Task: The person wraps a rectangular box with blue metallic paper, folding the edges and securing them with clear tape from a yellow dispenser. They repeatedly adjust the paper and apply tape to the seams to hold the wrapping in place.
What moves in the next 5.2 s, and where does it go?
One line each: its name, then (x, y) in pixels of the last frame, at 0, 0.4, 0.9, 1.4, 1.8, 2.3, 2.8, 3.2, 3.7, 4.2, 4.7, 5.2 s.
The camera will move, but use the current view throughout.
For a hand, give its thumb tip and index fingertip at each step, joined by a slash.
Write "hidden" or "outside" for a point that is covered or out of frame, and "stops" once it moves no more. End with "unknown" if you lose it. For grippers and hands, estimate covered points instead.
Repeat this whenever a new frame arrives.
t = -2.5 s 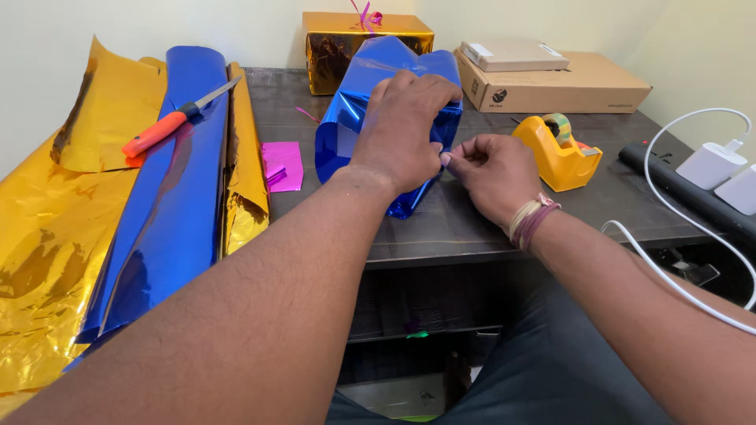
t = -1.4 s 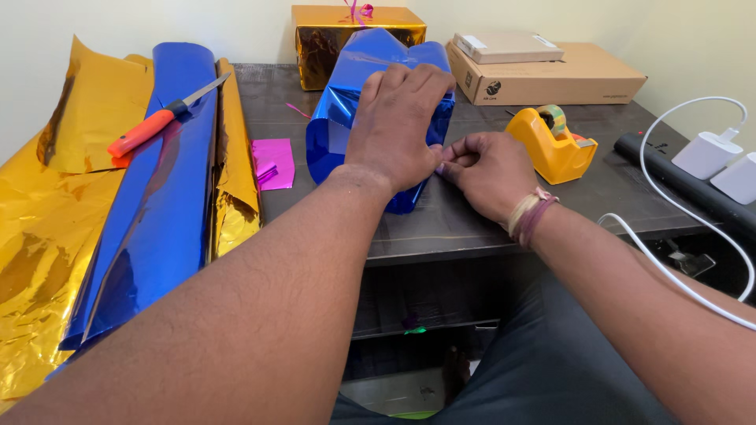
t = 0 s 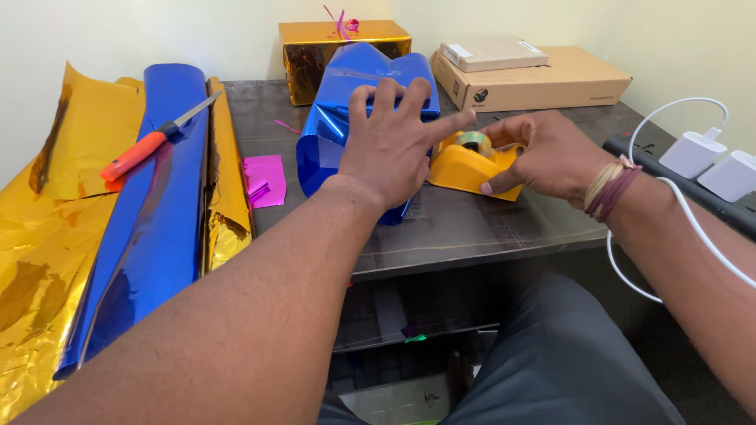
yellow tape dispenser: (475, 168) (479, 168) (479, 168) (479, 168) (479, 168) (479, 168) (479, 168) (479, 168) (479, 168) (503, 148) (532, 145) (539, 149)
piece of clear tape: hidden hidden hidden hidden hidden hidden hidden (537, 152) (505, 105) (532, 97) (566, 108) (515, 106)
left hand: (418, 157)/(465, 118) (418, 162)/(456, 139) (417, 161)/(456, 135) (417, 158)/(456, 136) (418, 161)/(456, 136) (418, 156)/(456, 133) (420, 156)/(457, 132) (419, 155)/(456, 132) (420, 159)/(454, 71) (426, 161)/(442, 73) (425, 164)/(437, 80) (426, 163)/(435, 81)
right hand: (489, 194)/(478, 145) (518, 145)/(506, 147) (504, 136)/(510, 143) (520, 132)/(517, 113) (541, 135)/(551, 126) (552, 142)/(549, 145) (545, 149)/(544, 149) (547, 151)/(558, 141) (495, 186)/(517, 105) (516, 172)/(550, 89) (534, 167)/(593, 99) (513, 140)/(545, 86)

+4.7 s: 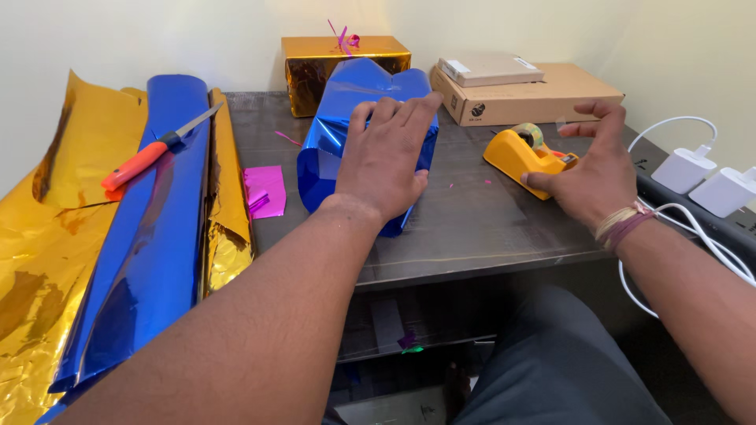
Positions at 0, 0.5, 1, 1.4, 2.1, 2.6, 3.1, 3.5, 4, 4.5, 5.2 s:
piece of clear tape: (561, 124) (511, 121) (453, 118) (449, 118) (441, 114) (444, 101) (450, 103) (446, 110) hidden hidden hidden
right hand: (531, 181)/(587, 115) (510, 155)/(541, 103) (452, 169)/(463, 115) (449, 168)/(457, 115) (435, 172)/(451, 108) (432, 168)/(453, 96) (446, 162)/(459, 98) (443, 157)/(456, 106) (443, 156)/(456, 113) (441, 154)/(478, 105) (449, 171)/(439, 158)

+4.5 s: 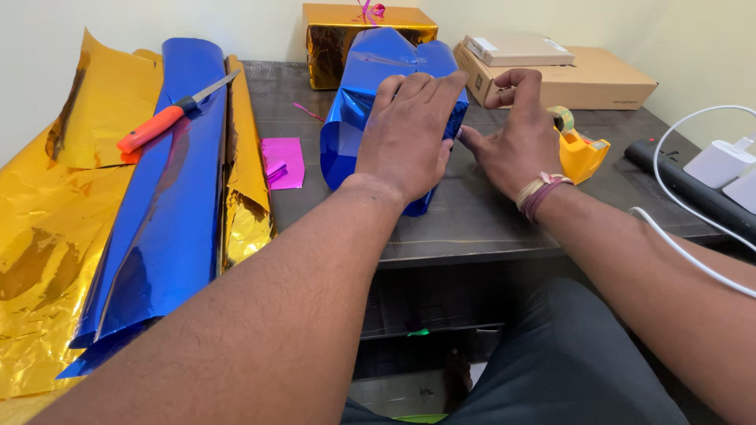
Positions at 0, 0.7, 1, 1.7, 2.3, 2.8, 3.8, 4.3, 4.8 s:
box wrapped in blue metallic paper: (383, 106) (382, 104) (381, 104) (398, 112) (406, 118) (413, 119) (417, 119) (421, 121) (423, 121)
left hand: (448, 144)/(462, 74) (447, 144)/(461, 68) (446, 144)/(459, 71) (450, 128)/(453, 26) (370, 97)/(342, 97) (359, 113)/(361, 113) (383, 131)/(359, 81) (385, 132)/(375, 80) (374, 140)/(378, 122)
right hand: (463, 134)/(507, 83) (470, 151)/(461, 138) (463, 175)/(454, 133) (478, 148)/(466, 124) (460, 140)/(466, 112) (463, 140)/(471, 117) (472, 133)/(471, 118) (466, 140)/(472, 123) (465, 140)/(471, 124)

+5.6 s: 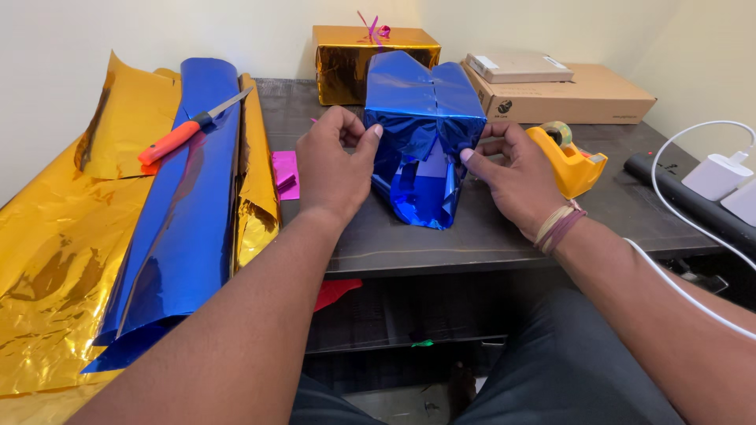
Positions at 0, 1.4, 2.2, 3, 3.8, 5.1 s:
box wrapped in blue metallic paper: (422, 135) (421, 134) (423, 134) (419, 130) (415, 124) (411, 121)
yellow tape dispenser: (568, 161) (568, 161) (568, 161) (568, 161) (548, 165) (515, 176)
left hand: (379, 131)/(359, 142) (372, 133)/(370, 144) (371, 131)/(364, 123) (378, 136)/(374, 89) (379, 138)/(371, 92) (376, 138)/(367, 90)
right hand: (465, 156)/(474, 137) (463, 157)/(471, 140) (464, 159)/(468, 140) (462, 159)/(476, 127) (556, 138)/(576, 116) (528, 199)/(530, 159)

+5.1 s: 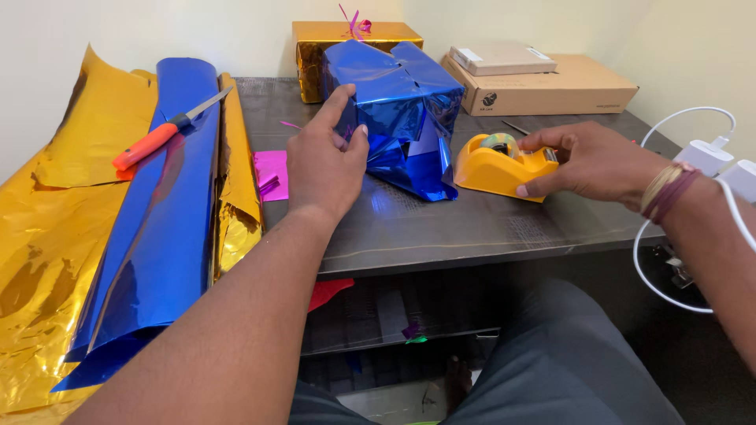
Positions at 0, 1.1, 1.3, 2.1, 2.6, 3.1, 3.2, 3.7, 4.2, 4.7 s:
piece of clear tape: hidden hidden hidden hidden hidden hidden hidden hidden (559, 162) (572, 140)
right hand: (518, 192)/(519, 151) (521, 131)/(533, 149) (536, 127)/(531, 144) (557, 127)/(566, 108) (566, 121)/(576, 118) (577, 139)/(574, 138) (576, 138)/(573, 142) (572, 147)/(567, 152) (569, 150)/(566, 154) (587, 133)/(599, 126)

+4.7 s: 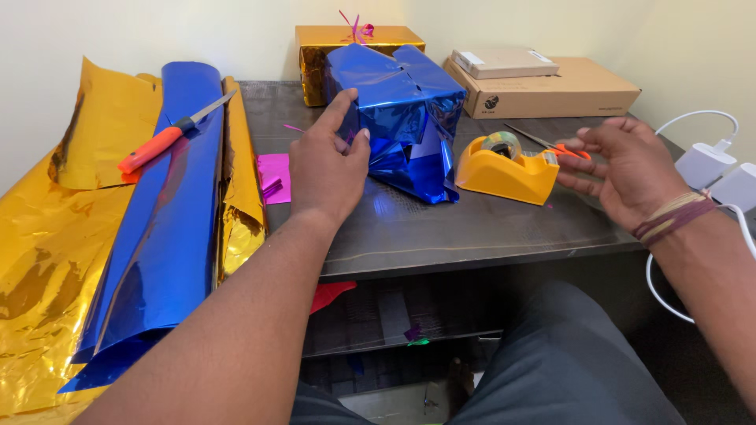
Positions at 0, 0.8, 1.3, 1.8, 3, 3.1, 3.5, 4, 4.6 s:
box wrapped in blue metallic paper: (399, 119) (402, 118) (402, 117) (400, 120) (444, 140) stops
yellow tape dispenser: (507, 172) (509, 170) (538, 152) (556, 158) (580, 159) stops
piece of clear tape: (572, 143) (521, 120) (573, 109) (599, 122) (457, 61) stops
left hand: (364, 138)/(354, 89) (362, 137)/(354, 86) (362, 137)/(354, 87) (361, 141)/(354, 93) (393, 148)/(386, 129) (401, 142)/(389, 131) (399, 140)/(389, 131) (385, 152)/(388, 144) (400, 126)/(396, 154)
right hand: (586, 136)/(599, 129) (518, 194)/(537, 107) (539, 174)/(602, 74) (555, 176)/(633, 92) (435, 133)/(464, 52) (438, 134)/(466, 53) (434, 133)/(463, 55) (441, 121)/(466, 48) (436, 142)/(465, 57)

